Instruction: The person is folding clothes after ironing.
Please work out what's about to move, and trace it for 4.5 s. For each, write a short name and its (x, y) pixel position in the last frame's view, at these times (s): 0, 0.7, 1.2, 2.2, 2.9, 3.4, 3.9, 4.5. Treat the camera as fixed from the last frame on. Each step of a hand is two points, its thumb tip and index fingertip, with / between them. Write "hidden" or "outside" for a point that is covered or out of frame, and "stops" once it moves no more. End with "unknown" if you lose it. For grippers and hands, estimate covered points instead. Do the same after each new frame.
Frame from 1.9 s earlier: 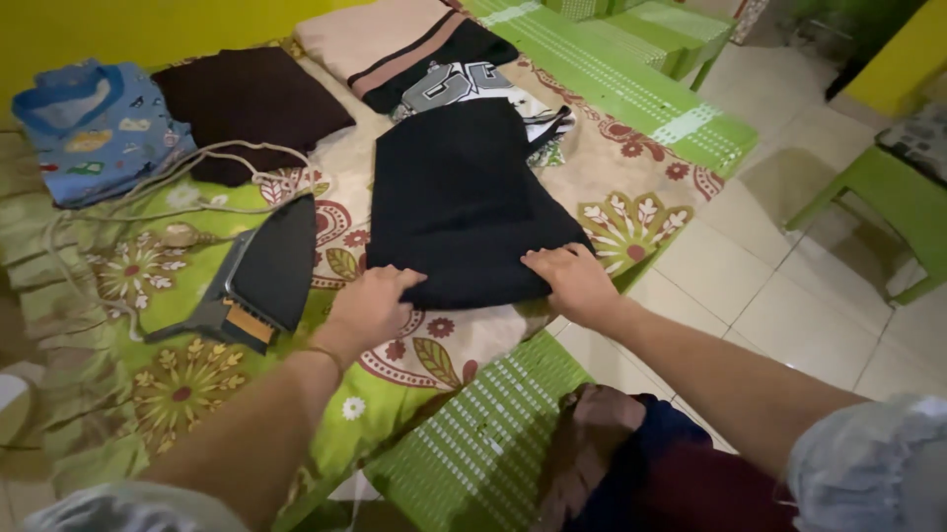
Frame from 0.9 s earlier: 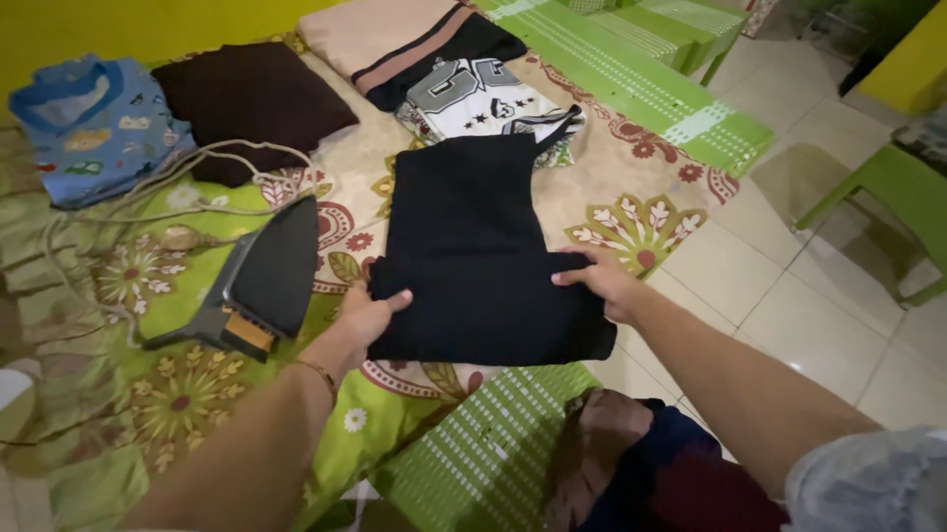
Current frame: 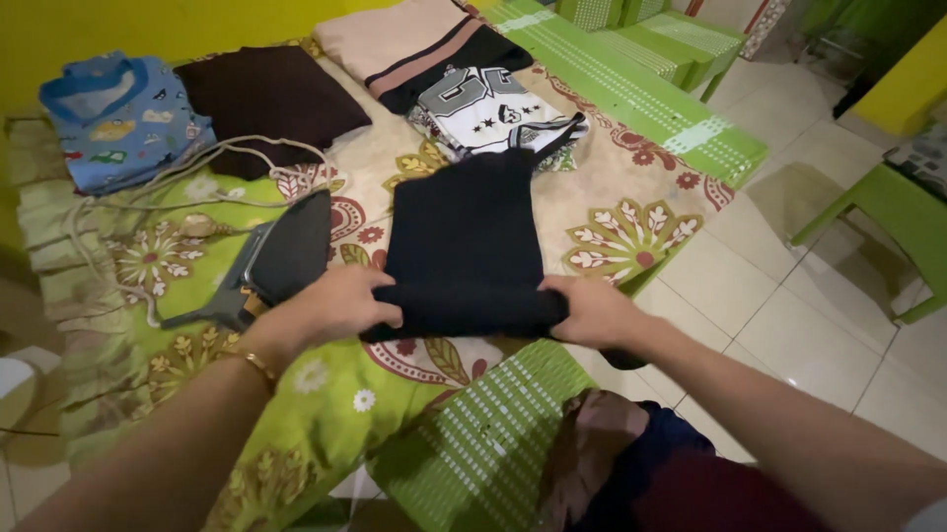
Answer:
black garment: (468, 259) (479, 302) (474, 281) (508, 204) (489, 228) (504, 265) stops
navy blue cloth: (658, 451) (658, 451) (658, 451) (658, 451) (658, 451) (658, 451) outside outside
left hand: (396, 319)/(390, 290) (409, 315)/(353, 318) (401, 284)/(387, 300) (438, 233)/(449, 239) (474, 298)/(456, 250) (481, 344)/(479, 320) (519, 371)/(520, 361) outside/(571, 468)
right hand: (558, 325)/(540, 292) (542, 280)/(545, 267) (533, 246)/(555, 231) (597, 191)/(561, 177) (507, 282)/(512, 245) (646, 406)/(634, 401) (596, 492)/(604, 494) (653, 444)/(645, 428)

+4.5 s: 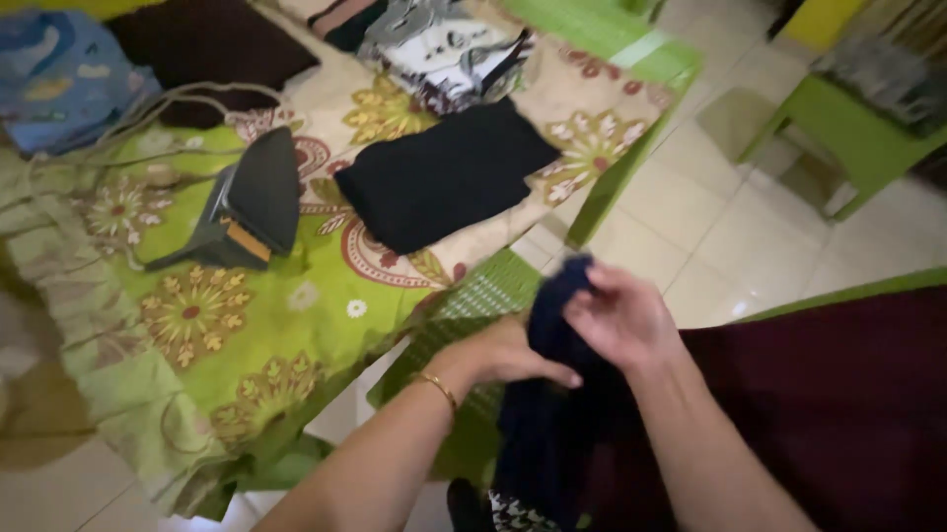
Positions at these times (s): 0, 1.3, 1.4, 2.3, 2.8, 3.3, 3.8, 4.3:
navy blue cloth: (550, 392) outside outside hidden hidden hidden hidden hidden
left hand: (565, 372)/(536, 314) outside/(175, 495) unknown
right hand: (594, 273)/(588, 265) (645, 267)/(583, 240) (715, 348)/(619, 333) outside unknown

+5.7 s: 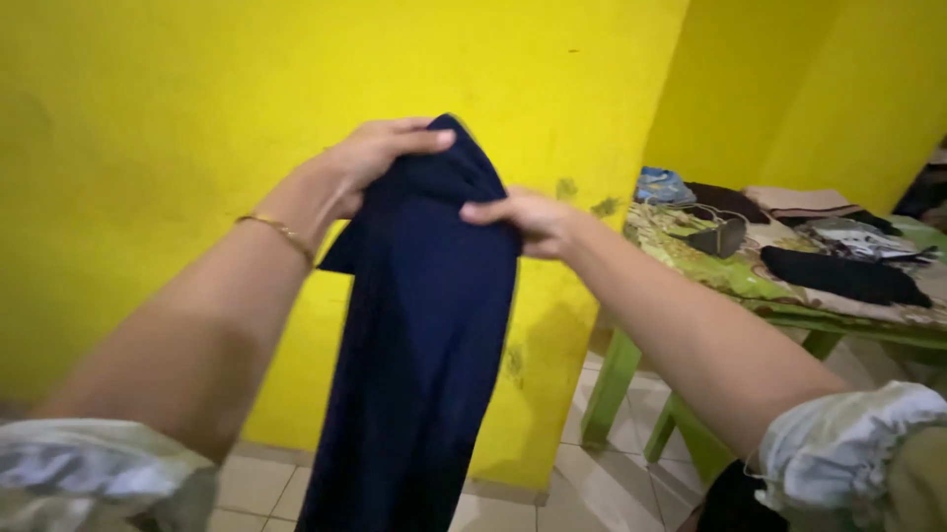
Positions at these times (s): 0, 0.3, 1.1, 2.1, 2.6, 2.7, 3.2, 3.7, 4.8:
navy blue cloth: (422, 325) (421, 330) (394, 289) (456, 342) (419, 327) (422, 326) (410, 303) (431, 327) (451, 337)
left hand: (449, 130)/(449, 124) (333, 193)/(325, 175) (300, 112)/(245, 121) (451, 183)/(451, 195) (297, 132)/(293, 142) (282, 140)/(274, 150) (255, 157)/(279, 168) (414, 182)/(435, 199) (267, 189)/(283, 189)
right hand: (462, 214)/(444, 204) (502, 196)/(500, 187) (575, 139)/(572, 137) (451, 197)/(450, 185) (565, 241)/(558, 232) (570, 239)/(569, 232) (594, 175)/(575, 147) (422, 245)/(416, 239) (530, 208)/(522, 224)

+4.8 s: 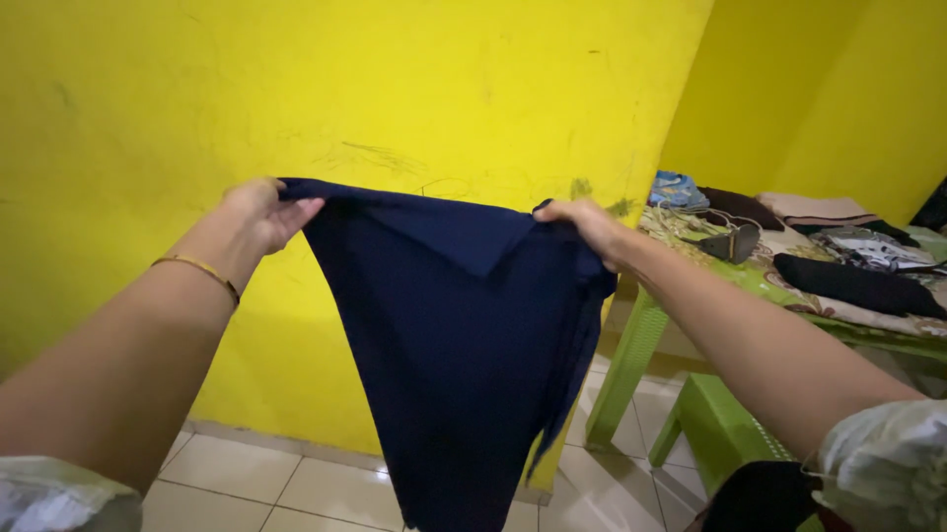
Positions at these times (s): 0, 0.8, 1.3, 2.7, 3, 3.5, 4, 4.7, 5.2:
navy blue cloth: (459, 340) (448, 339) (459, 355) (462, 358) (482, 353) (475, 349) (485, 387) (474, 344) (452, 356)
left hand: (282, 187)/(298, 187) (299, 200)/(299, 207) (293, 203)/(303, 209) (453, 230)/(447, 183) (404, 284)/(399, 274) (418, 261)/(432, 277) (441, 291)/(458, 293) (428, 212)/(455, 227) (430, 230)/(457, 248)
right hand: (542, 214)/(534, 229) (572, 234)/(543, 215) (590, 264)/(582, 256) (504, 242)/(476, 235) (529, 240)/(506, 227) (571, 274)/(553, 263) (552, 280)/(498, 293) (523, 227)/(502, 228) (507, 244)/(470, 254)

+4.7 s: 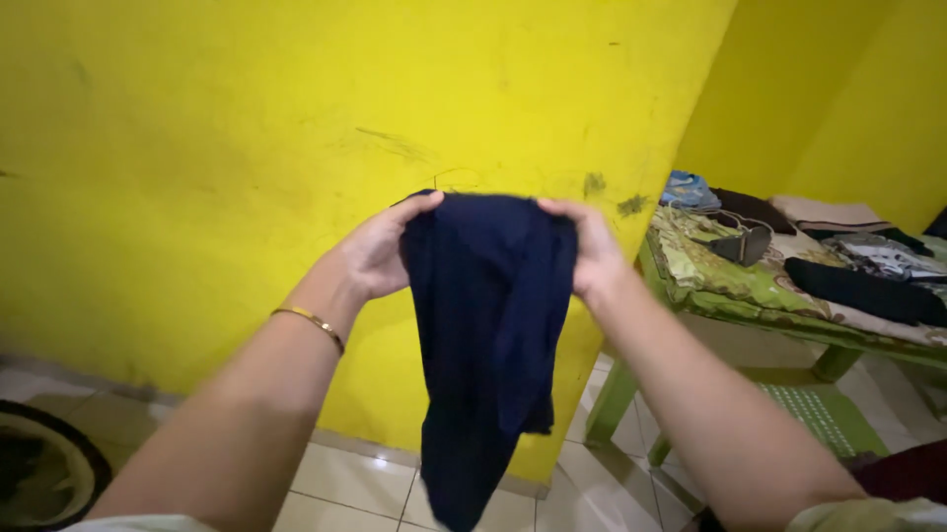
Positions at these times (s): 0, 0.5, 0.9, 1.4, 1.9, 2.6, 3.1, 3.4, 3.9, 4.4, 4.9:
navy blue cloth: (481, 332) (459, 344) (462, 373) (479, 378) (470, 373) (457, 389) (462, 308) (453, 409) (459, 331) (473, 351) (490, 368)
left hand: (437, 197)/(465, 212) (439, 214)/(466, 234) (420, 249)/(419, 265) (436, 307)/(438, 257) (452, 283)/(450, 279) (452, 243)/(452, 226) (427, 267)/(379, 268) (418, 275)/(448, 286) (451, 233)/(460, 243) (408, 204)/(448, 224) (451, 238)/(459, 240)
right hand: (534, 213)/(512, 214) (518, 232)/(479, 240) (503, 264)/(494, 273) (529, 315)/(498, 277) (535, 288)/(536, 283) (464, 305)/(469, 305) (470, 224)/(465, 215) (416, 322)/(413, 308) (548, 200)/(492, 251) (528, 215)/(519, 216) (547, 252)/(576, 226)

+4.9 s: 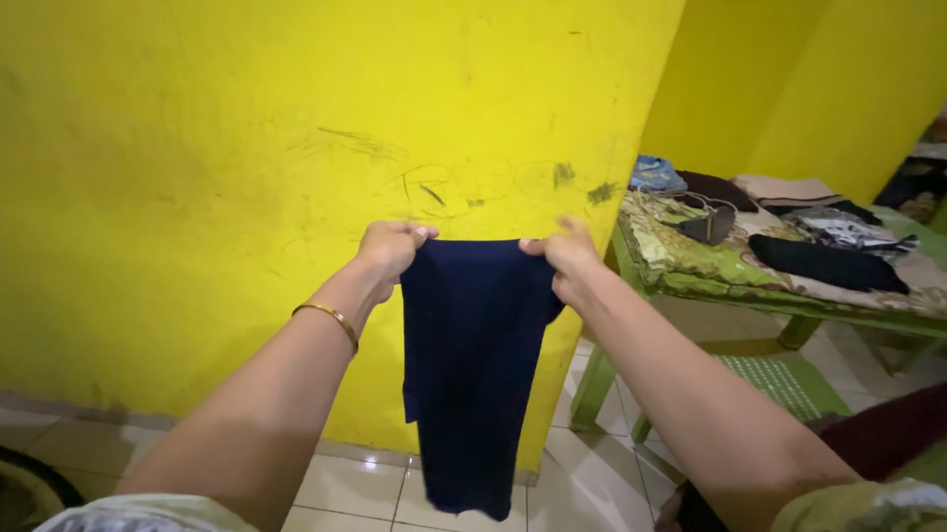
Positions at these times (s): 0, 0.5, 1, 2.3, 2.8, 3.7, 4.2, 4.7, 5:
navy blue cloth: (473, 362) (486, 397) (503, 283) (522, 406) (533, 392) (605, 388) (687, 346) (786, 308) (808, 316)
left hand: (427, 234)/(435, 236) (443, 311)/(432, 294) (449, 136)/(469, 165) (475, 344)/(463, 319) (505, 290)/(515, 294) (564, 303)/(569, 299) (653, 295)/(642, 246) (751, 188)/(747, 213) (734, 231)/(754, 255)
right hand: (523, 244)/(551, 217) (537, 313)/(550, 291) (597, 143)/(569, 153) (579, 341)/(591, 323) (577, 326)/(569, 314) (655, 326)/(643, 297) (748, 295)/(752, 273) (903, 218)/(829, 237) (881, 291)/(849, 287)

